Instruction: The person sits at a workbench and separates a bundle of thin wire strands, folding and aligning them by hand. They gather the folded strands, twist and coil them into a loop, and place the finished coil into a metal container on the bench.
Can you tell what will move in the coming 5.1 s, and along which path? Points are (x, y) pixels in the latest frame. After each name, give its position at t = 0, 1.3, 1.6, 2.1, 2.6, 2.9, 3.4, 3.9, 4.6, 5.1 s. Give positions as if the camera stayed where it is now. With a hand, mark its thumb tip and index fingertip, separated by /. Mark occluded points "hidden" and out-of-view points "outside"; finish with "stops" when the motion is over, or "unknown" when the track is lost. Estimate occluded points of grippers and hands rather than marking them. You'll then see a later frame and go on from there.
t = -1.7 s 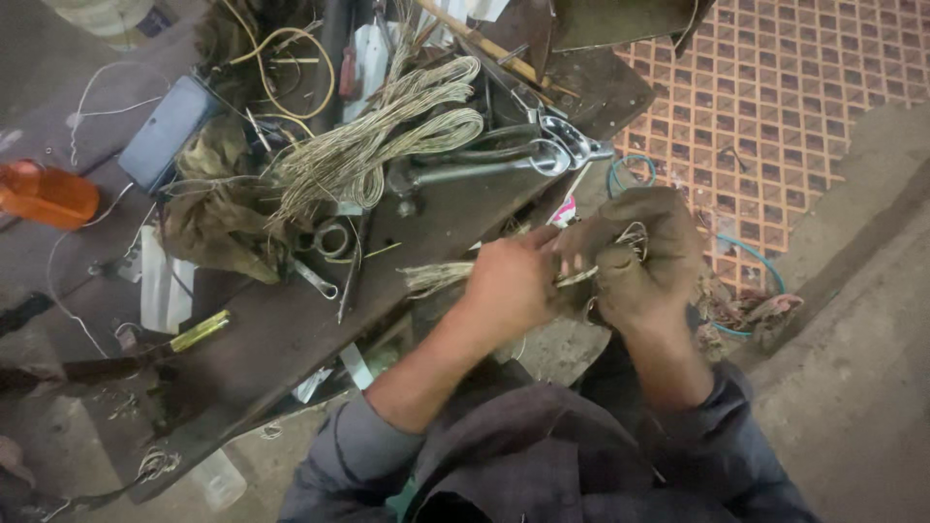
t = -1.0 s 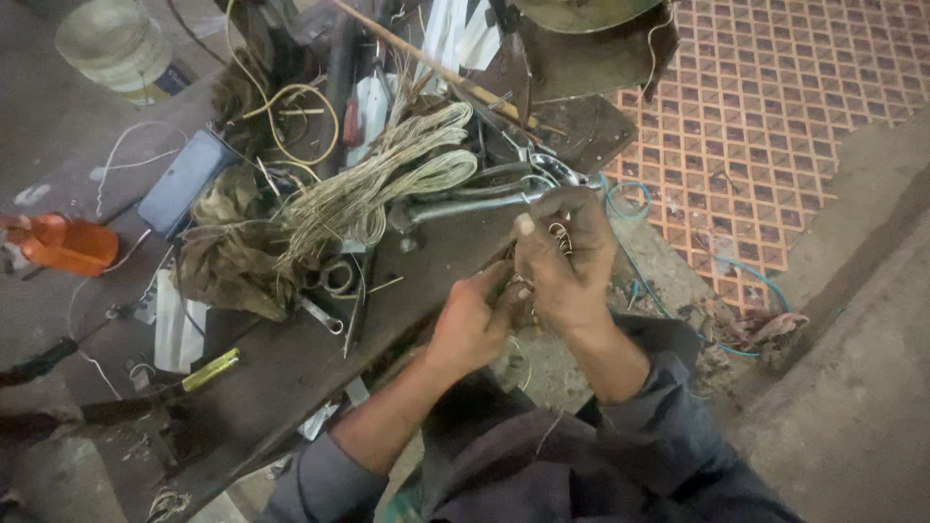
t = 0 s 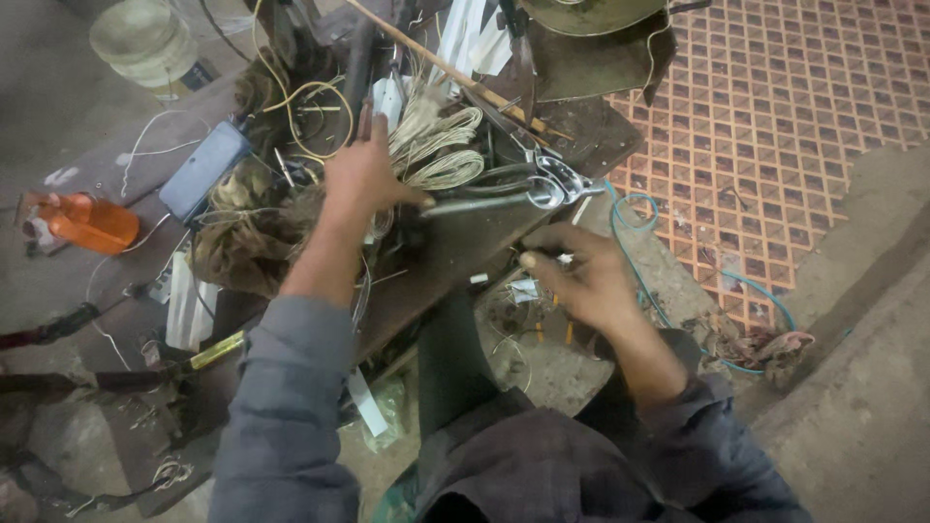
small folded wire bundle: (407, 153) (404, 147) (402, 155) (417, 172) (437, 183) (446, 189) (462, 179) (470, 186) (460, 199) (445, 198)
left hand: (427, 204)/(380, 114) (423, 151)/(378, 112) (410, 160)/(384, 125) (410, 181)/(398, 157) (430, 203)/(426, 174) (450, 212)/(440, 180) (473, 212)/(461, 170) (463, 220)/(461, 170) (469, 219)/(463, 184) (452, 222)/(445, 188)
right hand: (528, 262)/(533, 244) (490, 292)/(491, 276) (490, 273)/(491, 256) (509, 207)/(518, 182) (524, 192)/(537, 179) (533, 186)/(545, 175) (553, 161)/(577, 147) (554, 173)/(562, 168) (607, 170)/(598, 163) (605, 190)/(604, 199)

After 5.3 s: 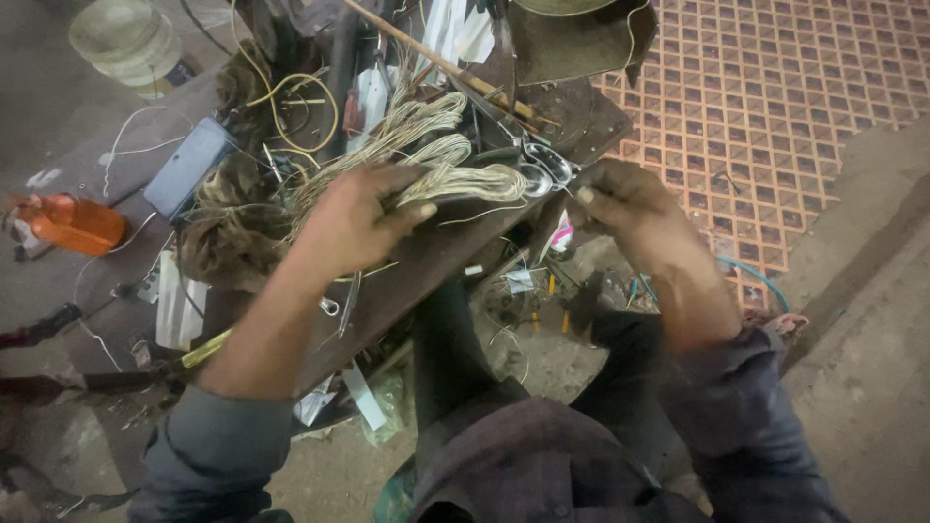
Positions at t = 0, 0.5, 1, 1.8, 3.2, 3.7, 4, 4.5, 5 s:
small folded wire bundle: (429, 186) (441, 189) (457, 201) (490, 217) (478, 207) (473, 163) (500, 115) (444, 163) (448, 174)
left hand: (431, 214)/(426, 176) (438, 215)/(440, 168) (427, 222)/(454, 177) (474, 225)/(503, 187) (461, 216)/(474, 190) (396, 201)/(368, 109) (317, 166)/(281, 119) (429, 186)/(447, 185) (441, 196)/(456, 177)
right hand: (584, 192)/(576, 193) (564, 192)/(568, 170) (559, 199)/(556, 185) (592, 219)/(589, 212) (541, 240)/(536, 206) (554, 198)/(550, 206) (565, 168)/(561, 168) (516, 199)/(529, 176) (510, 216)/(495, 202)

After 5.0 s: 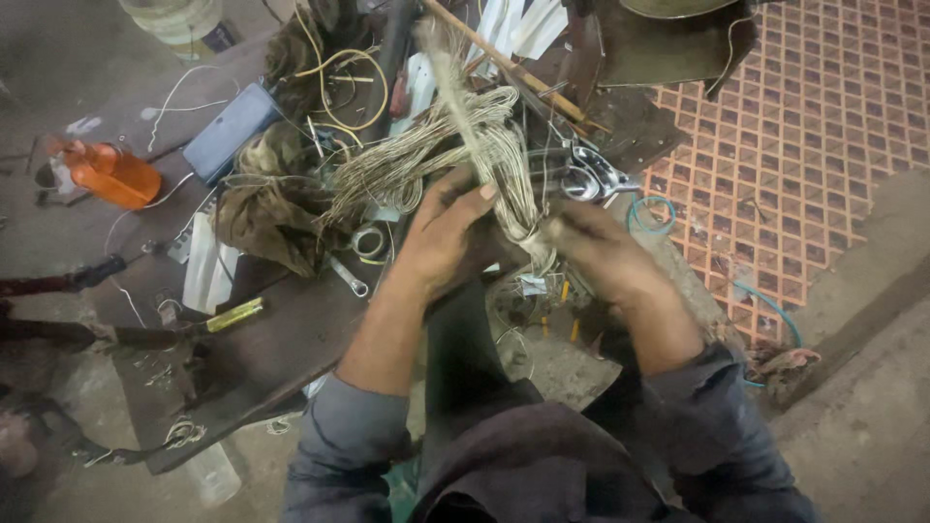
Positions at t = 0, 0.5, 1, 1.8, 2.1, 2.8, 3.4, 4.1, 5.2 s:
small folded wire bundle: (494, 167) (481, 168) (475, 236) (483, 231) (444, 227) (413, 196) (411, 194) (418, 192) (428, 221)
left hand: (488, 189)/(503, 171) (490, 219)/(495, 196) (473, 226)/(473, 206) (459, 207)/(468, 197) (399, 186)/(421, 179) (387, 178)/(415, 162) (398, 186)/(421, 184) (398, 181)/(427, 174) (412, 187)/(420, 176)
right hand: (550, 218)/(534, 201) (518, 242)/(511, 225) (545, 184)/(534, 177) (551, 176)/(543, 174) (507, 193)/(506, 180) (446, 211)/(440, 192) (440, 224)/(438, 207) (435, 220)/(438, 207) (463, 192)/(456, 183)

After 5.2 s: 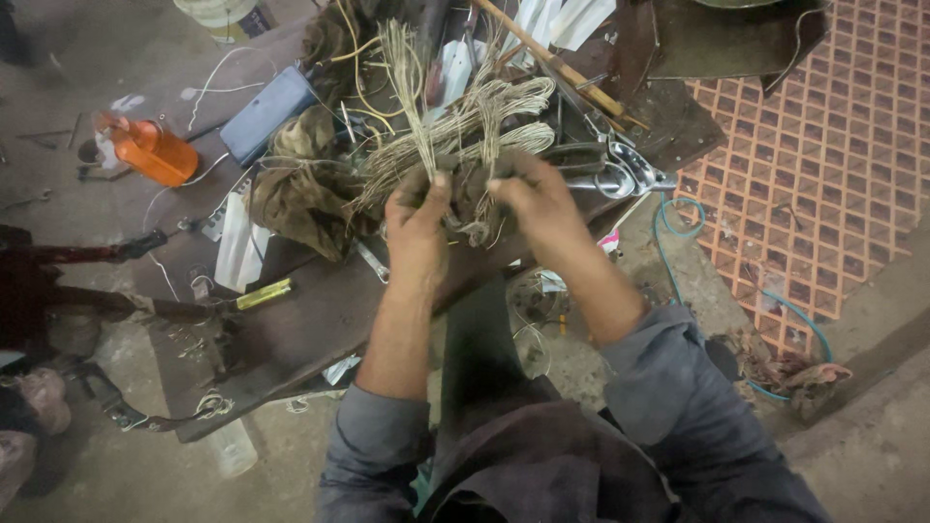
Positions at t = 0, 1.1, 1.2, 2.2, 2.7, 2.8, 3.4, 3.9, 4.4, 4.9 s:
small folded wire bundle: (458, 211) (439, 211) (434, 206) stops
single wire strand: hidden (707, 230) (702, 247) (616, 256) (652, 277) (665, 288) (716, 221) (795, 127) (754, 33) outside
left hand: (443, 176)/(451, 165) (390, 104)/(344, 51) (386, 85)/(334, 30) (578, 240)/(582, 253) (614, 274)/(617, 249) (635, 278)/(641, 259) (652, 228)/(665, 219) (691, 190)/(734, 165) (664, 145)/(682, 124) (683, 126)/(686, 114)
right hand: (494, 182)/(487, 174) (911, 255)/(901, 269) (896, 248)/(894, 261) (701, 271)/(697, 273) (738, 276)/(735, 278) (711, 282)/(707, 282) (739, 245)/(740, 221) (865, 46)/(849, 11) (737, 60)/(759, 15) outside

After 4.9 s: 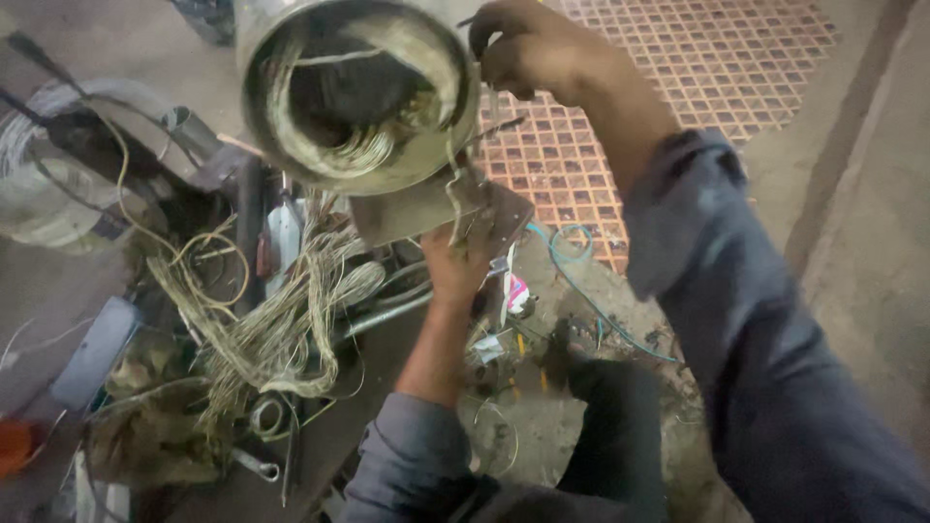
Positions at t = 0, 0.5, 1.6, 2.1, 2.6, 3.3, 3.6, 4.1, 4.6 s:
small folded wire bundle: (279, 384) (279, 384) (304, 356) (296, 347) (309, 351) (387, 365) (324, 374) (342, 396) (351, 382)
single wire strand: (491, 109) (499, 145) (477, 210) stops
left hand: (487, 212)/(485, 203) (484, 190)/(480, 175) (263, 294)/(232, 293) (264, 325)/(268, 327) (373, 361)/(316, 332) (408, 367)/(404, 349) (336, 357)/(341, 349) (352, 369)/(376, 378) (368, 350)/(377, 363)
right hand: (489, 64)/(477, 48) (529, 144)/(531, 119) (335, 345)/(375, 299) (345, 326)/(364, 311) (388, 355)/(368, 325) (420, 425)/(398, 364) (413, 394)/(406, 369) (434, 450)/(423, 422) (451, 397)/(433, 354)

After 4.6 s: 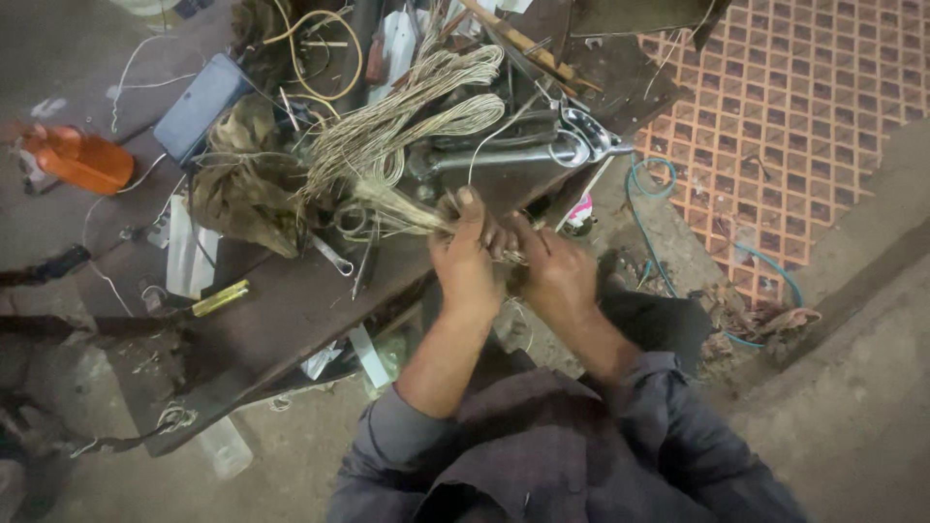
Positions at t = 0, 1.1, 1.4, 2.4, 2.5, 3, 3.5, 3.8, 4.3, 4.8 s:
small folded wire bundle: (436, 222) (436, 224) (521, 162) (547, 188) (528, 181) (500, 166) (496, 171) (485, 164) (476, 159) (474, 191)
large bunch of looped wire coils: (400, 121) (400, 121) (400, 121) (339, 47) (335, 57) (392, 81) (403, 85) (364, 40) (326, 118) (440, 205)
left hand: (467, 194)/(469, 212) (452, 185)/(448, 197) (459, 154)/(395, 68) (379, 71)/(329, 17) (378, 67)/(327, 12) (396, 82)/(363, 19) (418, 80)/(382, 23) (397, 44)/outside (359, 128)/(362, 98) (483, 230)/(486, 150)
right hand: (515, 275)/(514, 227) (522, 270)/(521, 235) (541, 233)/(549, 209) (553, 265)/(554, 248) (539, 260)/(540, 246) (515, 245)/(513, 240) (509, 252)/(507, 248) (515, 246)/(510, 230) (528, 176)/(506, 123) (485, 148)/(429, 151)

